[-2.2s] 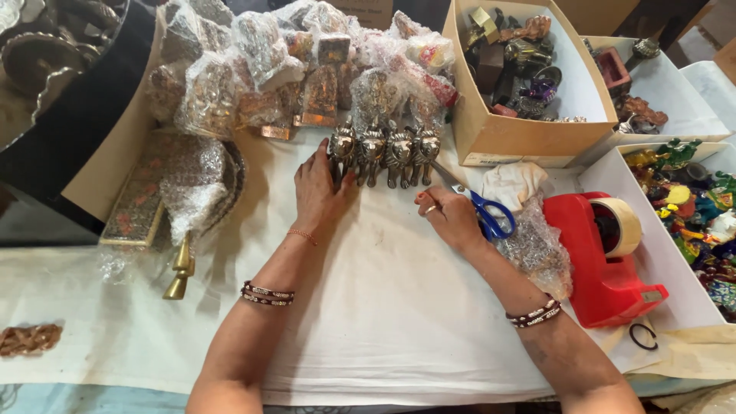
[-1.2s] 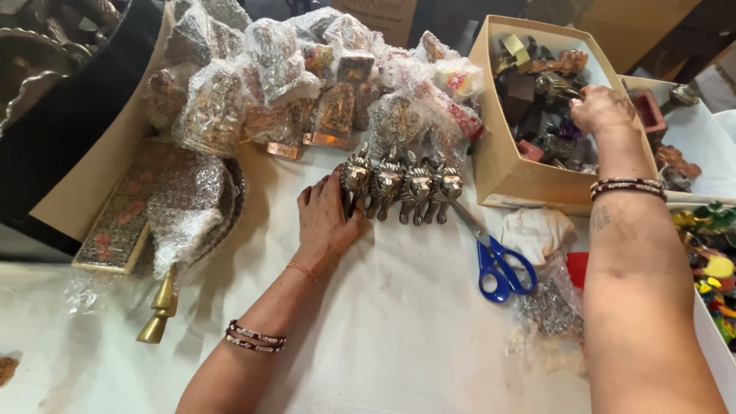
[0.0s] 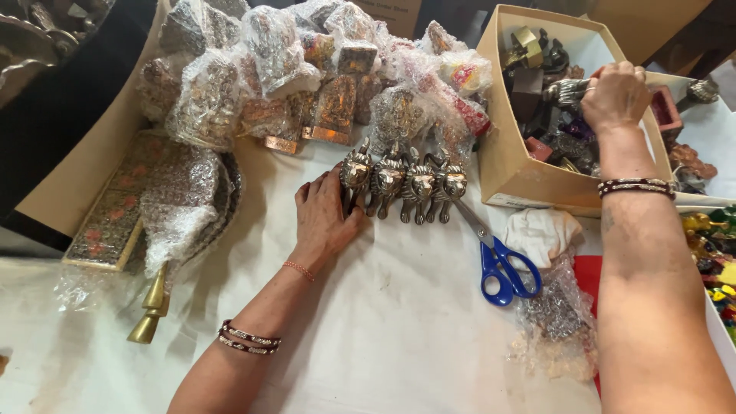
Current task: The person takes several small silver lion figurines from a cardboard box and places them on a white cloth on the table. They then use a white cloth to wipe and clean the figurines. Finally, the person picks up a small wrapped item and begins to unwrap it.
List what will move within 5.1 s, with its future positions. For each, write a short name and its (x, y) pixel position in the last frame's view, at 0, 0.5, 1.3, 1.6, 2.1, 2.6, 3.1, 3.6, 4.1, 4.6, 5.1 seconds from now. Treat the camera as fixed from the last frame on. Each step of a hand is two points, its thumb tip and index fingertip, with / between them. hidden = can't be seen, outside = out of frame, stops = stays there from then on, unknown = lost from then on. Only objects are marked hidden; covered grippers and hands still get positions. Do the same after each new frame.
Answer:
silver lion figurine: (573, 91) (549, 106) (409, 291) (390, 281) (401, 273) (354, 287) (319, 216) (314, 202) (316, 190) (318, 195) (321, 203)
left hand: (359, 203)/(337, 166) (355, 204)/(336, 165) (421, 293)/(419, 252) (409, 280)/(378, 235) (419, 257)/(392, 227) (362, 254)/(350, 222) (318, 206)/(326, 182) (331, 192)/(310, 157) (324, 194)/(309, 164) (329, 197)/(301, 159) (337, 218)/(276, 186)
right hand: (598, 78)/(602, 81) (590, 85)/(583, 78) (437, 246)/(428, 241) (424, 254)/(413, 251) (411, 267)/(409, 259) (398, 274)/(397, 273) (397, 275)/(396, 274) (397, 274)/(396, 273) (396, 275)/(395, 273) (398, 273)/(396, 273) (399, 273)/(401, 260)

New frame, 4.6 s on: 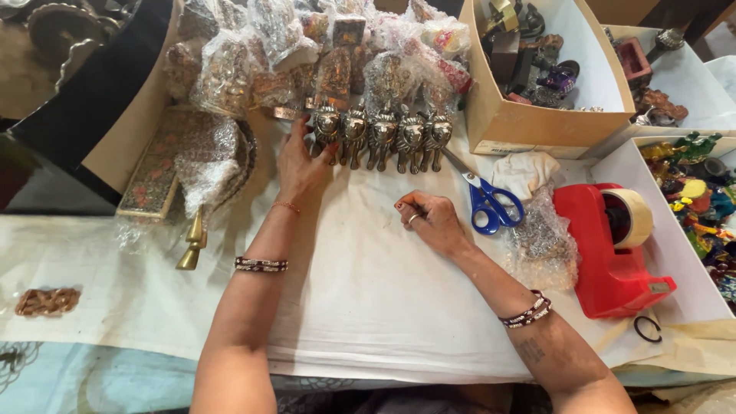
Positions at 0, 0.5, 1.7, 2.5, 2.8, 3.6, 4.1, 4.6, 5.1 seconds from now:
clear bubble wrap piece: hidden hidden hidden hidden hidden outside (670, 392) (456, 224) (411, 208)
left hand: (335, 148)/(307, 114) (343, 166)/(287, 141) (351, 214)/(323, 183) (352, 213)/(329, 189) (352, 214)/(329, 191) (349, 215)/(329, 191) (356, 206)/(342, 178) (431, 213)/(435, 196) (371, 188)/(373, 171)
right hand: (401, 209)/(400, 210) (402, 206)/(403, 195) (440, 286)/(436, 271) (491, 345)/(474, 315) (601, 383)/(593, 358) outside (731, 359)/(730, 329) (472, 183)/(465, 160) (444, 192)/(436, 191)

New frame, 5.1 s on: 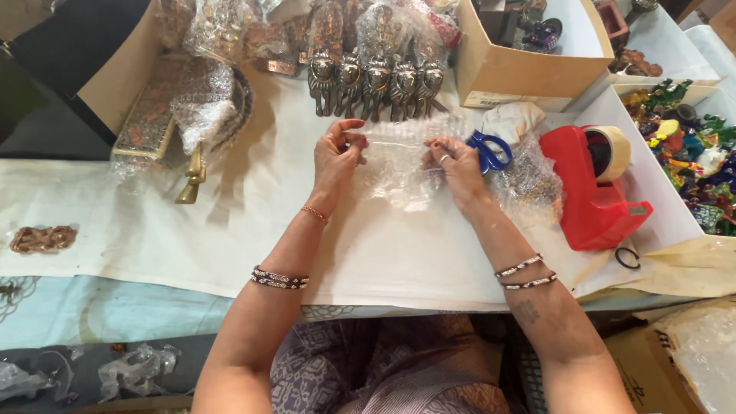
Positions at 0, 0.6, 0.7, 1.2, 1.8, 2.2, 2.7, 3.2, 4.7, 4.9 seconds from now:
clear bubble wrap piece: (403, 161) (414, 174) (415, 165) (425, 155) (419, 145) (424, 139) (427, 118) (378, 130) stops
small white wiping cloth: (512, 120) (512, 120) (512, 120) (512, 120) (512, 120) (512, 120) (512, 120) (503, 117) (422, 55) (421, 60)
left hand: (363, 142)/(365, 126) (369, 134)/(364, 140) (360, 130)/(345, 123) (409, 194)/(410, 171) (409, 189)/(392, 154) (414, 171)/(398, 140) (415, 168)/(405, 140) (419, 175)/(409, 144) stops
right hand: (434, 145)/(426, 145) (428, 160)/(425, 152) (435, 154)/(448, 129) (448, 143)/(468, 127) (414, 185)/(405, 151) (408, 190)/(407, 152) (411, 191)/(409, 155) (498, 132)/(496, 122) (438, 63)/(435, 46) (430, 73)/(431, 52)

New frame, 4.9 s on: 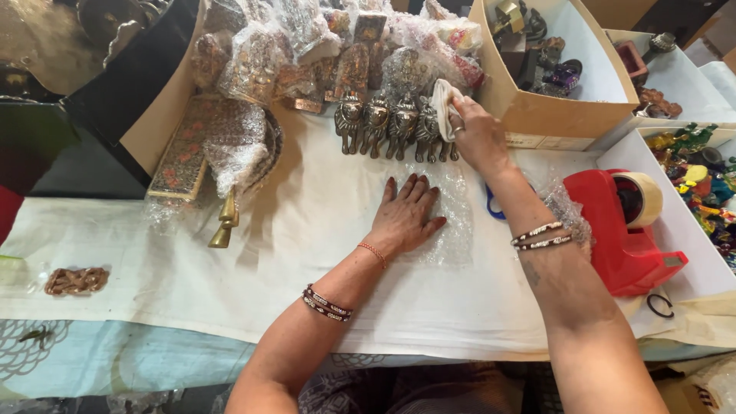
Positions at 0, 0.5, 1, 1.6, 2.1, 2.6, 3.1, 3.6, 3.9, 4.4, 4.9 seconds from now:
small white wiping cloth: (445, 107) (443, 110) (399, 107) (366, 107) (377, 113) (350, 96) (364, 117) (429, 109) (426, 128) (422, 152) (453, 132)
right hand: (453, 117)/(453, 97) (457, 116)/(456, 106) (408, 135)/(400, 112) (364, 116)/(361, 92) (386, 134)/(371, 112) (355, 129)/(340, 101) (377, 122)/(363, 109) (437, 144)/(425, 117) (439, 173)/(427, 155) (437, 167)/(420, 154) (457, 146)/(455, 134)

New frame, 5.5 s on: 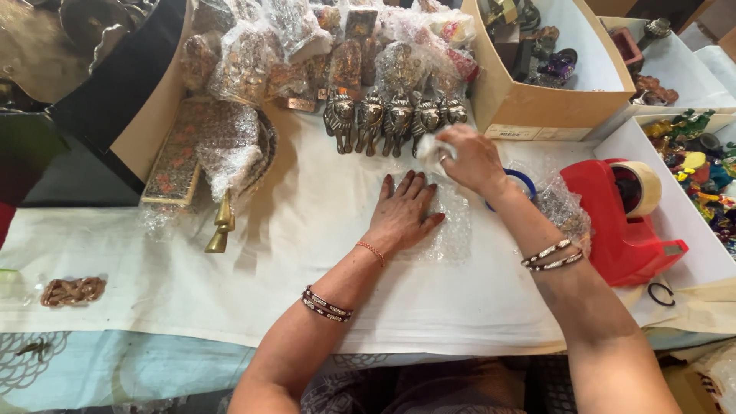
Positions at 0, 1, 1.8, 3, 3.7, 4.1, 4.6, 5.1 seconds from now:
small white wiping cloth: (432, 148) (391, 119) (377, 155) (332, 118) (340, 168) (372, 115) (366, 153) (394, 128)
right hand: (443, 152)/(437, 139) (400, 132)/(396, 124) (382, 156)/(384, 142) (341, 132)/(337, 124) (343, 175)/(347, 163) (381, 137)/(371, 121) (360, 167)/(365, 151) (405, 143)/(395, 130)

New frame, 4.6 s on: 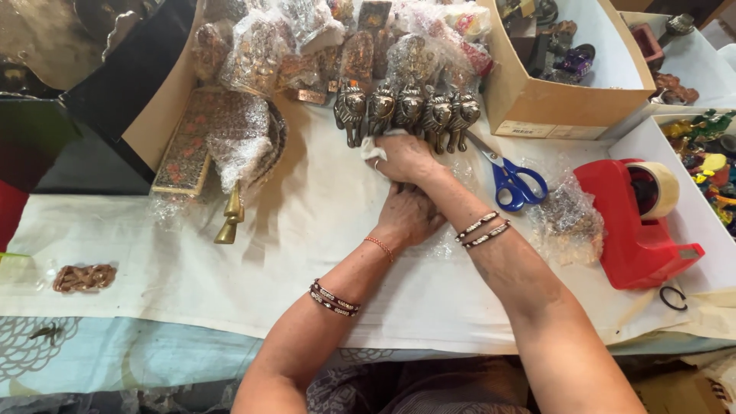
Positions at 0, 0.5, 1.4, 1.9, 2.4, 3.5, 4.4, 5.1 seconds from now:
small white wiping cloth: (375, 148) (404, 123) (413, 128) (412, 145) (453, 122) (479, 109) (444, 83) (470, 92)
right hand: (368, 163)/(374, 147) (414, 139)/(405, 126) (434, 144)/(422, 130) (425, 158)/(420, 145) (473, 142)/(468, 122) (475, 103)/(480, 107) (457, 104)/(455, 88) (478, 110)/(482, 99)

